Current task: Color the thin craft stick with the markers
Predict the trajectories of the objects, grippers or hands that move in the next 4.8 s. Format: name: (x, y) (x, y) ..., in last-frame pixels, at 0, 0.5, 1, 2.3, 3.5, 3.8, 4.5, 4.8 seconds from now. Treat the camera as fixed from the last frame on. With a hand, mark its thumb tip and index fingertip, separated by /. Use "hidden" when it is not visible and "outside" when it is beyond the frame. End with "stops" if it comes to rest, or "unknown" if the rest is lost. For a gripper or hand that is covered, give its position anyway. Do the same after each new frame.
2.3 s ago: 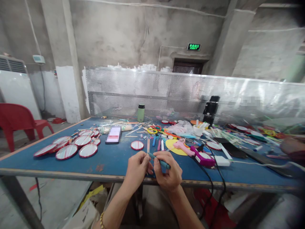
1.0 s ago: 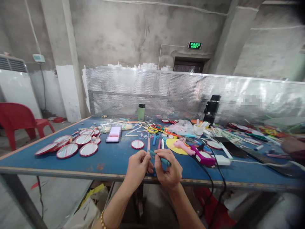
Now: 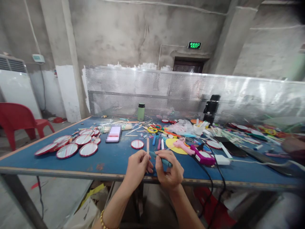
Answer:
teal marker: (163, 161) (161, 160) (161, 158) (161, 157) (168, 144) (169, 129) (162, 130) (162, 135)
left hand: (151, 154)/(150, 161) (151, 154)/(150, 162) (151, 154)/(150, 162) (151, 154)/(150, 162) (152, 152)/(150, 157) (152, 150)/(150, 155) (148, 149)/(147, 155) (148, 150)/(148, 156)
right hand: (159, 158)/(157, 158) (158, 158)/(156, 158) (157, 157)/(156, 157) (158, 156)/(157, 156) (167, 141)/(166, 141) (165, 124)/(170, 124) (159, 125)/(158, 129) (160, 132)/(159, 136)

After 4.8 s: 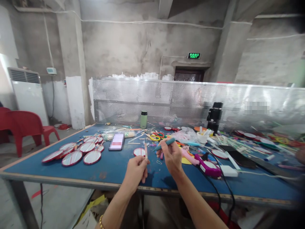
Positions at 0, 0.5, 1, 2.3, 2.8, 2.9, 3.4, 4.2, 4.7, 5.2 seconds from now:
teal marker: (164, 144) (162, 148) (161, 149) (160, 150) (159, 151) stops
right hand: (162, 141)/(161, 145) (157, 146)/(156, 149) (155, 147)/(155, 150) (155, 148)/(154, 152) (154, 149)/(153, 153) (154, 149)/(153, 153) (154, 150)/(153, 154) (154, 151)/(154, 155) stops

